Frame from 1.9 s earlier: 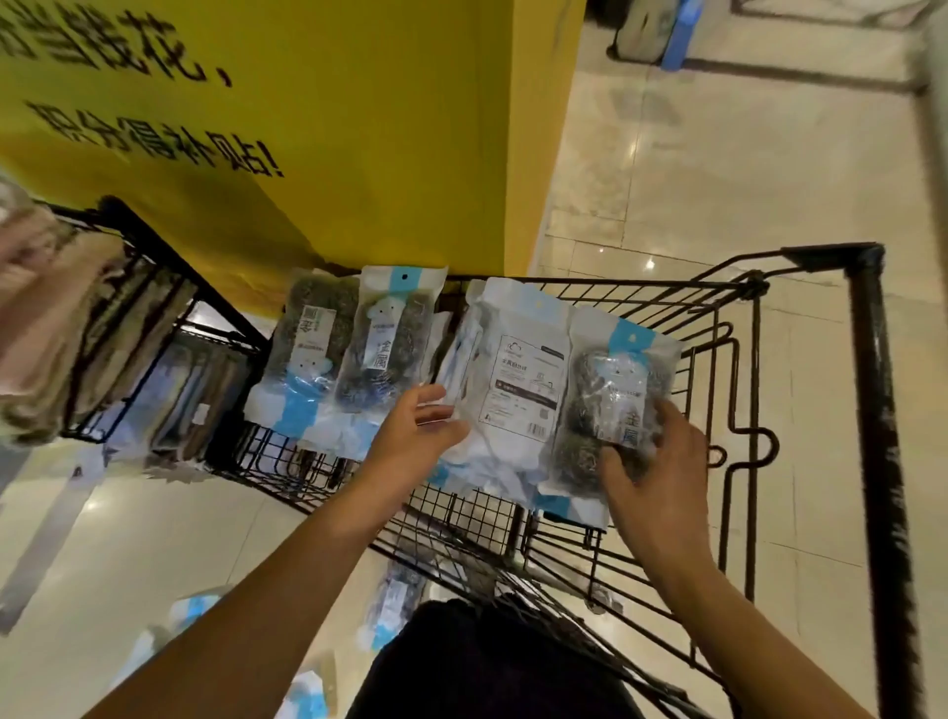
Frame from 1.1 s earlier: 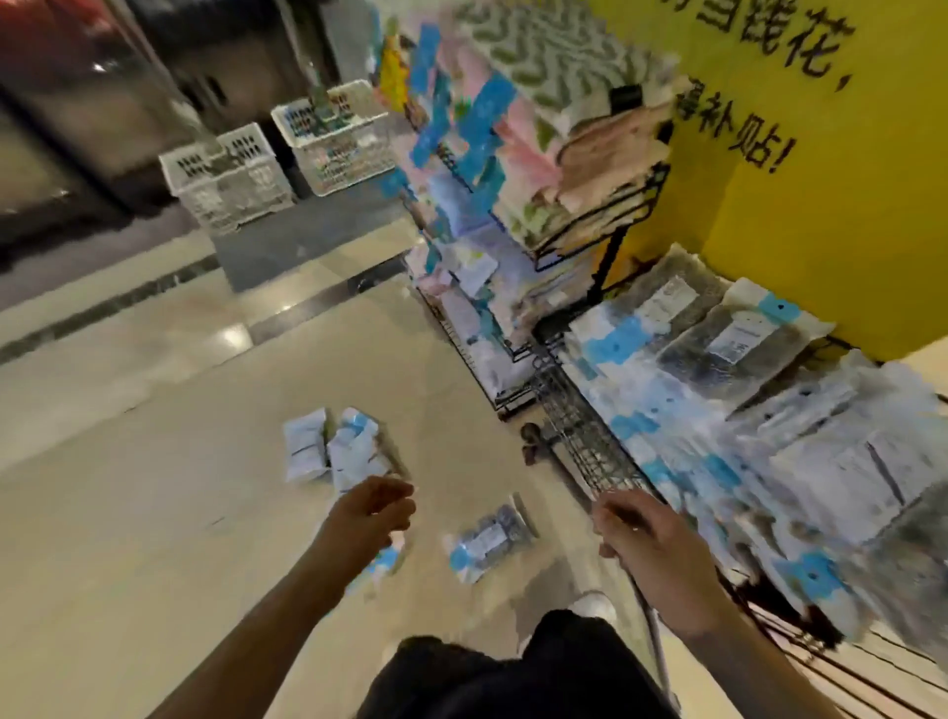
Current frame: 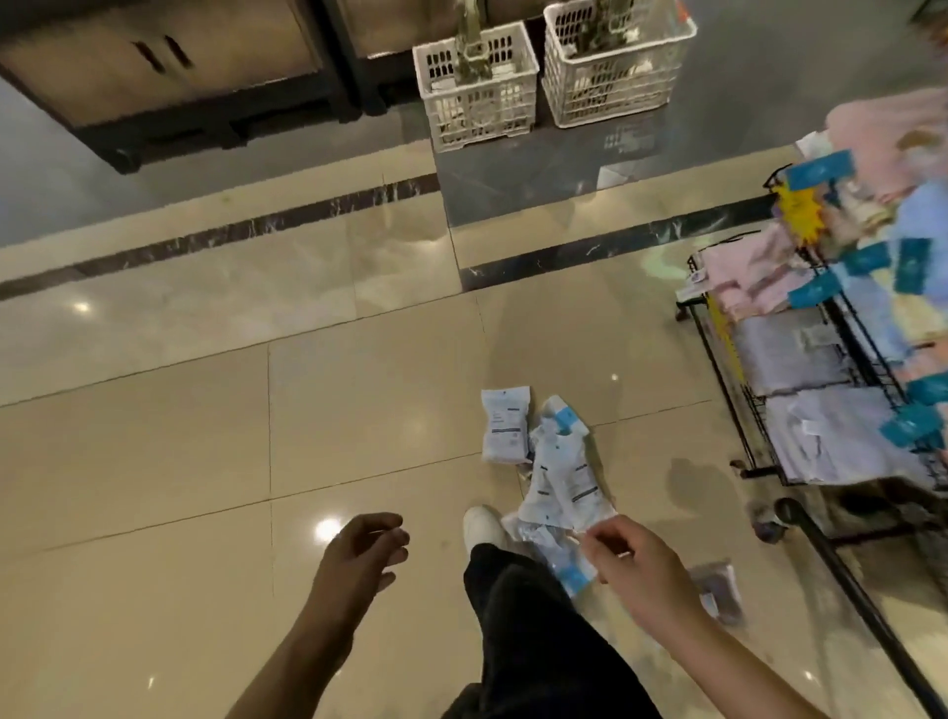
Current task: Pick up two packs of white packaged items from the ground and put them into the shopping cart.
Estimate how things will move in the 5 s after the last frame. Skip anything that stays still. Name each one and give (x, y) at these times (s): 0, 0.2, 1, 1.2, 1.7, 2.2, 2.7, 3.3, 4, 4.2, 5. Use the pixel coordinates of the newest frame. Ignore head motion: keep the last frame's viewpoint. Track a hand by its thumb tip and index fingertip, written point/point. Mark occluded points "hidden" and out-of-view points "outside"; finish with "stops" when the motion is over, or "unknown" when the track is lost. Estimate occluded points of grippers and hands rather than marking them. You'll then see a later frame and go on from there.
white pack with printed label: (507, 424) (507, 424) (507, 424) (507, 424) (509, 421) (503, 417) (538, 360) (563, 310) (540, 320) (512, 419) outside
white pack with printed label: (573, 479) (573, 479) (573, 479) (573, 479) (571, 470) (580, 478) (579, 454) (619, 465) (468, 476) (411, 607) outside
left hand: (397, 536)/(402, 525) (398, 463)/(402, 451) (500, 398)/(498, 389) (499, 427)/(497, 409) (513, 439)/(495, 415) (503, 425)/(499, 418) (523, 380)/(529, 367) (539, 316)/(566, 327) (531, 333)/(578, 348) (510, 413)/(554, 432) outside
right hand: (583, 541)/(585, 552) (542, 480)/(544, 486) (543, 416)/(553, 417) (558, 434)/(572, 437) (567, 470)/(595, 474) (568, 487)/(584, 488) (560, 448)/(577, 450) (600, 466)/(669, 465) (476, 476)/(541, 551) (418, 599)/(483, 705) outside

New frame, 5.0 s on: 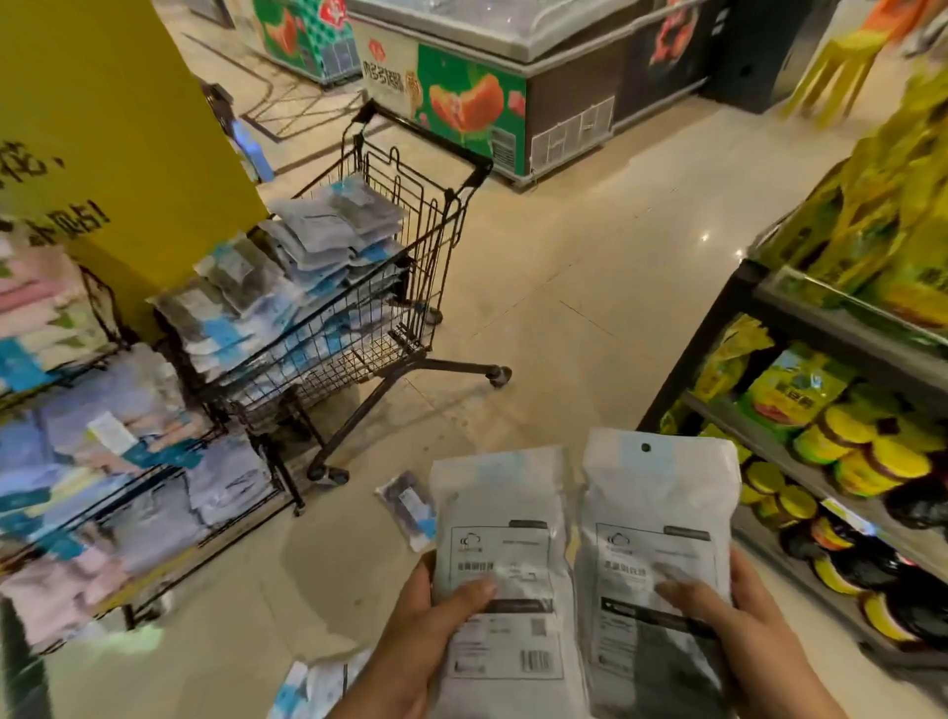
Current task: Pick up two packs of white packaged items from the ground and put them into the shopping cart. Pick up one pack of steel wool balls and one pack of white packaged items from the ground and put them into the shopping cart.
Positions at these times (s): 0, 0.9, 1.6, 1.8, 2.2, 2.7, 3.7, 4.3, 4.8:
white pack with printed label: (504, 586) (381, 292) (330, 191) (311, 185) (309, 200) (306, 196) (308, 200) (308, 200) hidden
white pack with printed label: (658, 578) (468, 274) (391, 190) (373, 186) (363, 204) (368, 216) (366, 218) (366, 218) hidden
left hand: (502, 594)/(475, 558) (378, 286)/(368, 291) (324, 183)/(314, 187) (307, 175)/(297, 184) (303, 188)/(296, 194) (310, 187)/(294, 198) (333, 243)/(316, 256) (420, 400)/(414, 403) (581, 606)/(573, 610)
right hand: (652, 588)/(668, 537) (458, 242)/(466, 230) (383, 159)/(383, 151) (363, 154)/(364, 148) (348, 170)/(355, 163) (354, 188)/(363, 178) (387, 192)/(386, 189) (396, 266)/(396, 263) (437, 457)/(435, 458)

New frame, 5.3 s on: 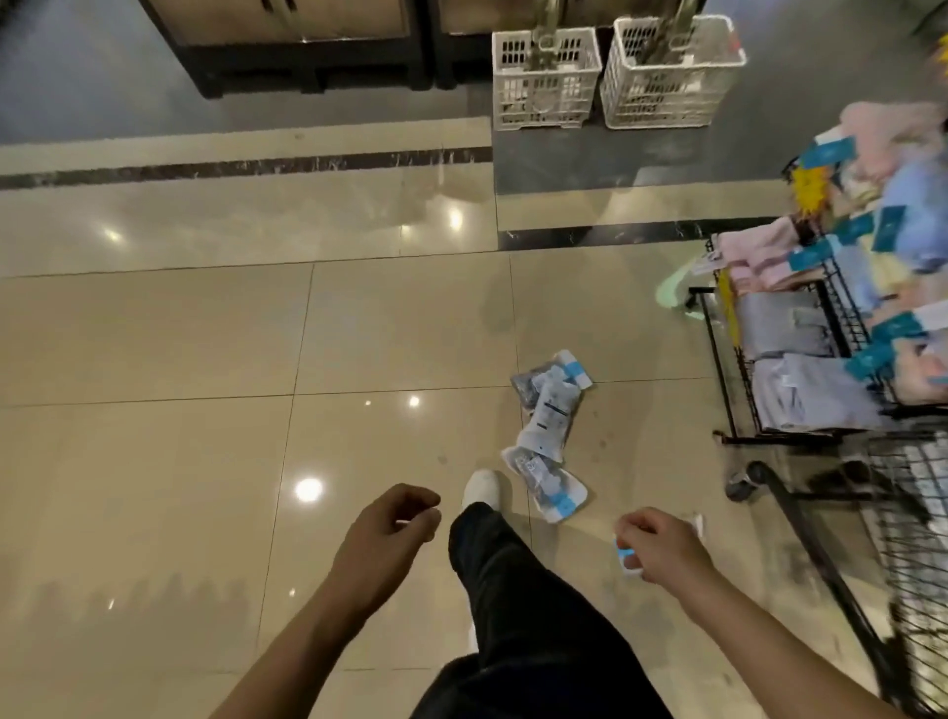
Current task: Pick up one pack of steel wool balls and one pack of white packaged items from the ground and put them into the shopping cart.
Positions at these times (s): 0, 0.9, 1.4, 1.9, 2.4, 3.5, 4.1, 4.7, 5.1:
clear pack of steel wool balls: (545, 378) (545, 378) (545, 378) (547, 382) (535, 356) (680, 254) (675, 428) outside outside
crumpled white pack with label: (550, 418) (550, 418) (550, 418) (546, 419) (550, 405) (681, 395) (581, 568) outside outside
left hand: (434, 511)/(440, 500) (447, 287)/(447, 290) (519, 350)/(522, 346) (542, 386)/(535, 372) (532, 355)/(532, 353) (658, 225)/(673, 242) (660, 396)/(685, 412) outside outside
right hand: (618, 530)/(616, 538) (541, 342)/(540, 348) (529, 399)/(538, 407) (542, 412)/(573, 430) (549, 392)/(560, 409) (671, 362)/(698, 404) (582, 534)/(592, 596) outside outside

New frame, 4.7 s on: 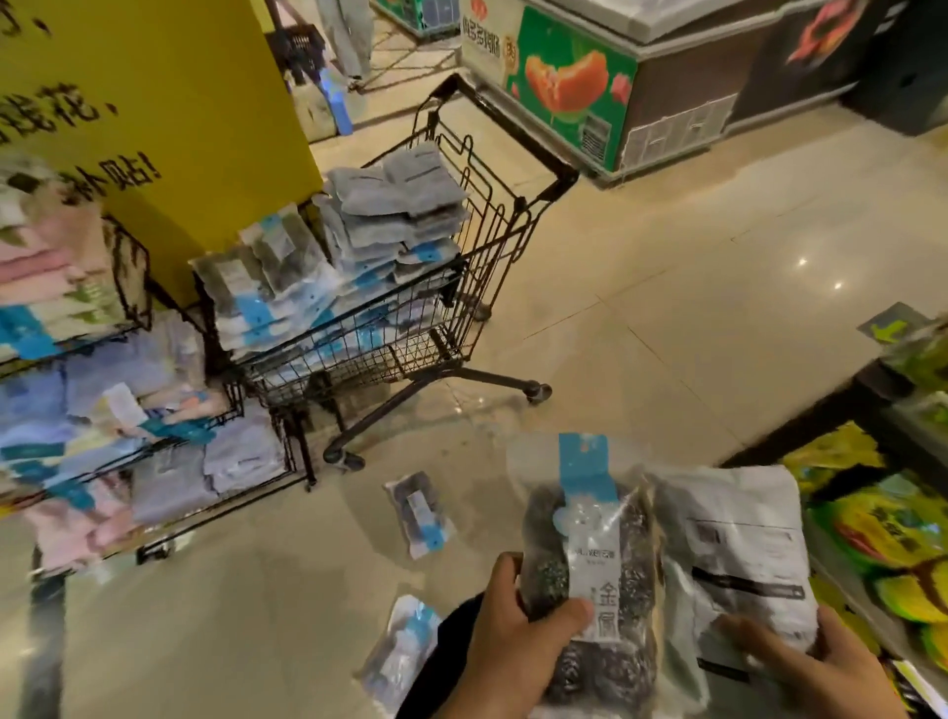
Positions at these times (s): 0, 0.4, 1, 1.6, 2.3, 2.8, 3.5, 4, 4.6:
clear pack of steel wool balls: (588, 578) (523, 424) (390, 273) (285, 220) (211, 219) (220, 238) (224, 247) (224, 247) hidden
crumpled white pack with label: (738, 593) (634, 420) (480, 268) (367, 229) (284, 213) (274, 223) (283, 227) (283, 227) hidden
left hand: (601, 613)/(559, 579) (534, 455)/(505, 444) (395, 304)/(378, 290) (296, 233)/(271, 243) (215, 230)/(207, 237) (240, 258)/(210, 260) (338, 330)/(321, 351) (427, 419)/(414, 452) (469, 668)/(460, 662)
right hand: (714, 612)/(737, 586) (616, 436)/(635, 425) (469, 273)/(487, 269) (358, 212)/(363, 208) (270, 206)/(281, 201) (281, 219)/(291, 207) (373, 250)/(378, 251) (442, 317)/(446, 320) (428, 452)/(438, 452)

